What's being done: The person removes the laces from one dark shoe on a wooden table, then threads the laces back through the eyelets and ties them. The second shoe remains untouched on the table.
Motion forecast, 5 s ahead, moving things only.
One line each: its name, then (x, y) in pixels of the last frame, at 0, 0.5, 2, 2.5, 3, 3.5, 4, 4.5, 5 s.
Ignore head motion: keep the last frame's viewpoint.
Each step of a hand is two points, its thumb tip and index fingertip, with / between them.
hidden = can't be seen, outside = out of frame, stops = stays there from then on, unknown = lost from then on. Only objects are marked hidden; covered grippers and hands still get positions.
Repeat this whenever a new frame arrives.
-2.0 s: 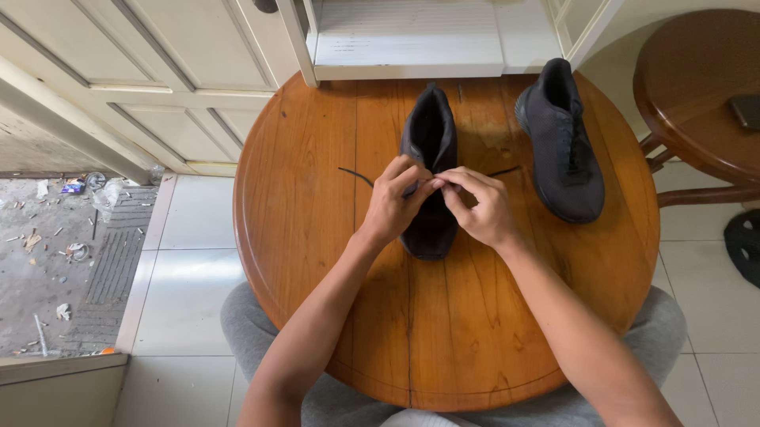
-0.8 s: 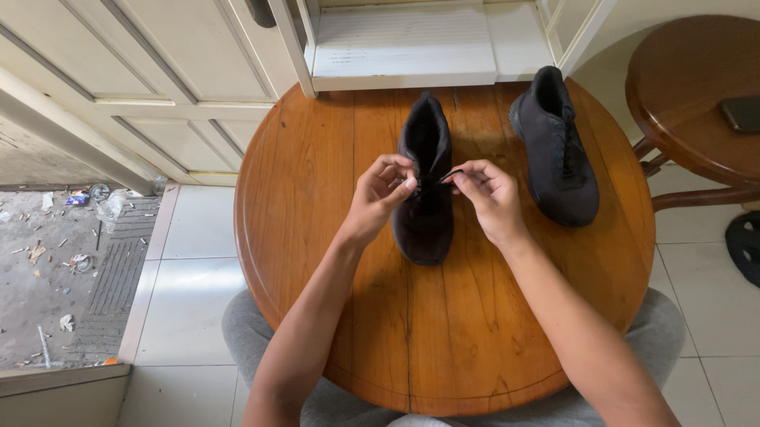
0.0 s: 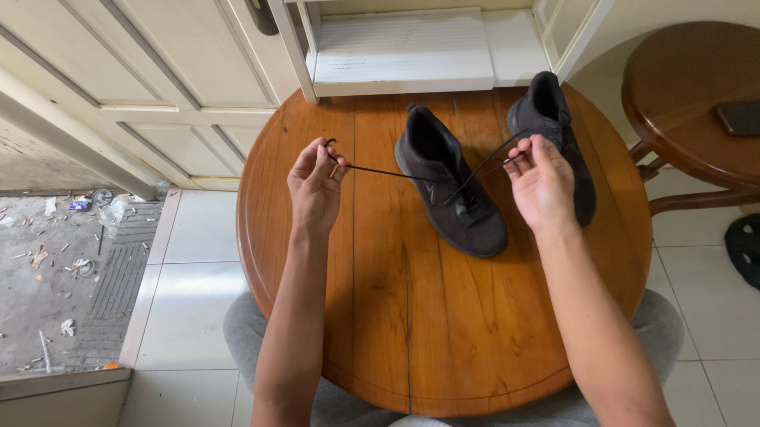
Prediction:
dark sneaker: (449, 183) (434, 184) (424, 183) stops
black shoelace: (458, 191) (438, 193) (426, 200) (434, 194) (435, 197) (432, 201) (434, 196) stops
left hand: (321, 151)/(326, 141) (300, 149)/(304, 139) (351, 161)/(349, 157) (422, 190)/(424, 173) (424, 181)/(422, 149) (420, 180)/(427, 166) (424, 187)/(425, 174) (427, 191)/(430, 177) (426, 190)/(428, 184)
right hand: (539, 140)/(534, 145) (589, 130)/(580, 132) (527, 149)/(524, 144) (550, 138)/(557, 124) (531, 146)/(537, 146) (464, 182)/(465, 181) (455, 187)/(458, 186) (449, 189)/(455, 185) (448, 188)/(451, 186)

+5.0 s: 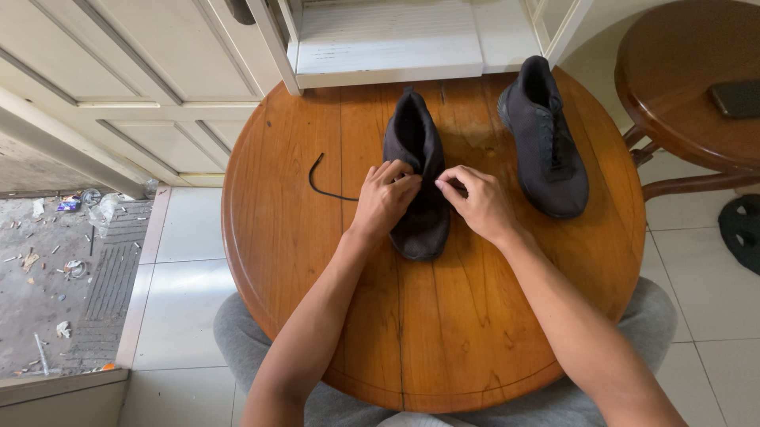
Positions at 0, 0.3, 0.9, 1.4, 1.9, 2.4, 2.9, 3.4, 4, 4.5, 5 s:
black shoelace: (426, 190) (426, 190) (426, 188) (426, 186) (423, 186) (416, 188) (421, 191) (427, 185) (418, 196) (408, 193) (408, 187)
left hand: (418, 186)/(419, 181) (418, 186)/(420, 180) (418, 186)/(421, 178) (418, 183)/(419, 177) (413, 178)/(414, 175) (384, 168)/(388, 164) (424, 195)/(424, 174) (433, 217)/(425, 165) (411, 190)/(417, 176) (385, 172)/(394, 159) (365, 156)/(367, 150)
right hand: (439, 184)/(442, 182) (437, 186)/(439, 182) (435, 187)/(438, 182) (450, 174)/(430, 163) (454, 173)/(439, 166) (447, 172)/(439, 166) (422, 194)/(425, 185) (464, 168)/(460, 166) (417, 231)/(426, 162) (419, 230)/(422, 159) (419, 231)/(423, 157)

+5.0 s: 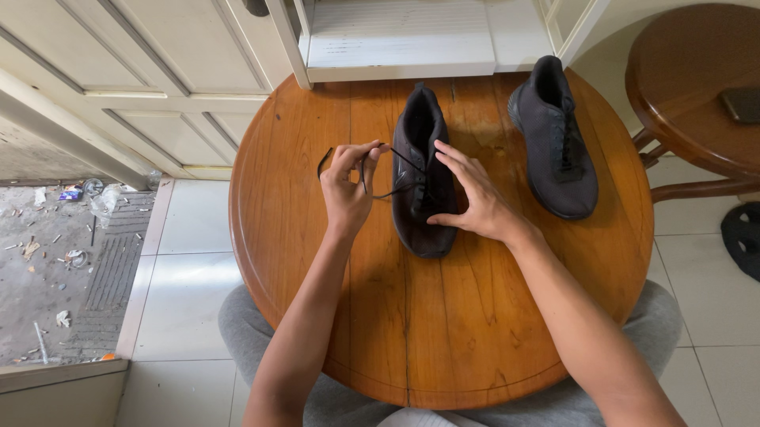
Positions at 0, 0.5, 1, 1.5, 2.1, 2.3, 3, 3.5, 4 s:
left hand: (378, 150)/(380, 144) (347, 142)/(348, 124) (356, 156)/(334, 128) (417, 184)/(410, 171) (413, 170)/(407, 170) (414, 163)/(409, 164) (415, 165)/(411, 163) (417, 168)/(413, 161) (427, 191)/(425, 180)
right hand: (428, 227)/(435, 153) (427, 229)/(438, 145) (428, 226)/(439, 145) (431, 229)/(430, 155) (430, 230)/(432, 152) (429, 229)/(432, 150) (430, 228)/(433, 153) (431, 227)/(432, 154) (429, 203)/(432, 163)

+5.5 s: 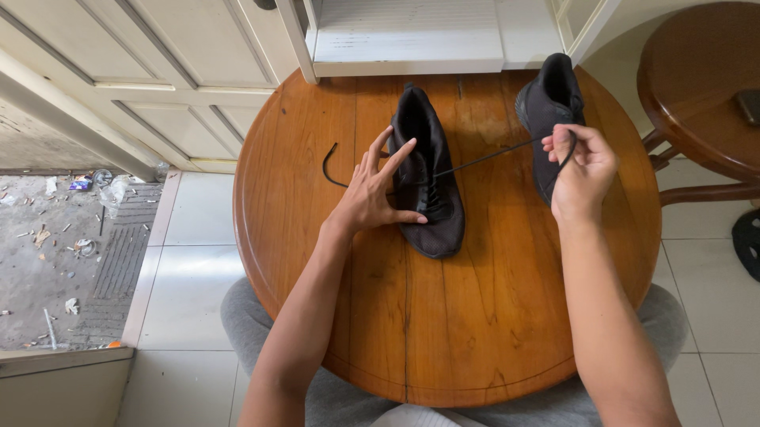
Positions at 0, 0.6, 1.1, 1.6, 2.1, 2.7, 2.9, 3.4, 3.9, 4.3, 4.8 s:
left hand: (423, 227)/(414, 142) (423, 226)/(415, 141) (403, 182)/(382, 135) (327, 159)/(325, 158) (324, 135)/(332, 139) (360, 143)/(368, 135) (393, 160)/(398, 159) (401, 172)/(403, 165) (402, 177)/(407, 171) (410, 182)/(409, 174) (411, 179)/(405, 179)
right hand: (558, 131)/(556, 129) (507, 155)/(510, 174) (481, 184)/(493, 189) (476, 185)/(487, 188) (466, 171)/(473, 169) (429, 184)/(430, 153) (435, 178)/(441, 157) (434, 184)/(433, 168) stops

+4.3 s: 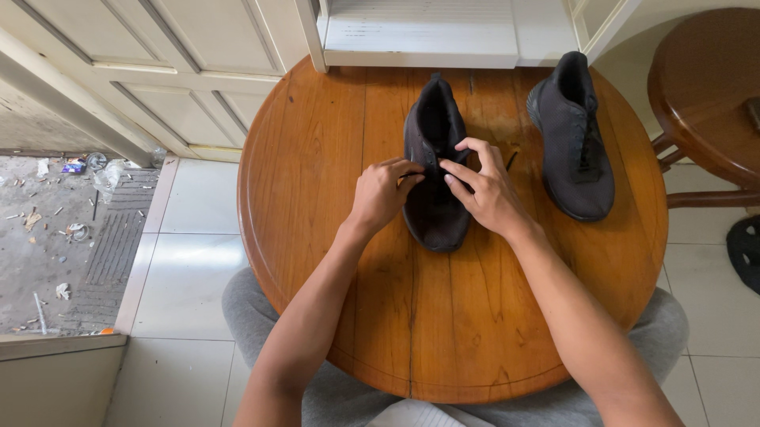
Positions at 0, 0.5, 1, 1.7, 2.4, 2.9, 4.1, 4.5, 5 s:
left hand: (421, 177)/(420, 169) (422, 174)/(415, 174) (426, 177)/(418, 176) (427, 176)/(424, 163) (426, 176)/(422, 162) (438, 185)/(429, 161) (419, 162)/(420, 155) (391, 144)/(387, 141) (338, 124)/(335, 123)
right hand: (446, 181)/(442, 164) (447, 182)/(442, 164) (447, 184)/(436, 170) (443, 181)/(437, 166) (440, 180)/(439, 169) (452, 161)/(453, 157) (432, 201)/(453, 141) stops

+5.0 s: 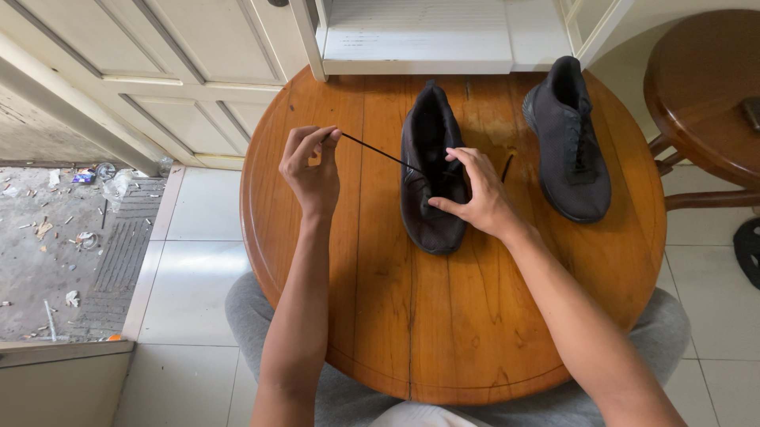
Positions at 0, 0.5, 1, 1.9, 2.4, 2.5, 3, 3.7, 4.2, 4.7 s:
black shoelace: (425, 179) (431, 182) (429, 182) (424, 181) (433, 183) (433, 183) (433, 183) (433, 183) (442, 179) (441, 180)
left hand: (337, 130)/(334, 129) (422, 174)/(424, 148) (422, 171)/(425, 163) (354, 140)/(360, 140) (418, 172)/(407, 145) (422, 177)/(418, 152) (419, 158)/(411, 158) (400, 148)/(396, 147) (443, 198)/(438, 193) (431, 186)/(424, 186)
right hand: (429, 205)/(447, 149) (431, 207)/(447, 154) (434, 206)/(447, 153) (431, 205)/(448, 152) (445, 189)/(452, 180) (447, 185)/(452, 177) (454, 164)/(459, 161) (478, 154)/(477, 151) (463, 183)/(454, 175) (472, 175)/(466, 169)

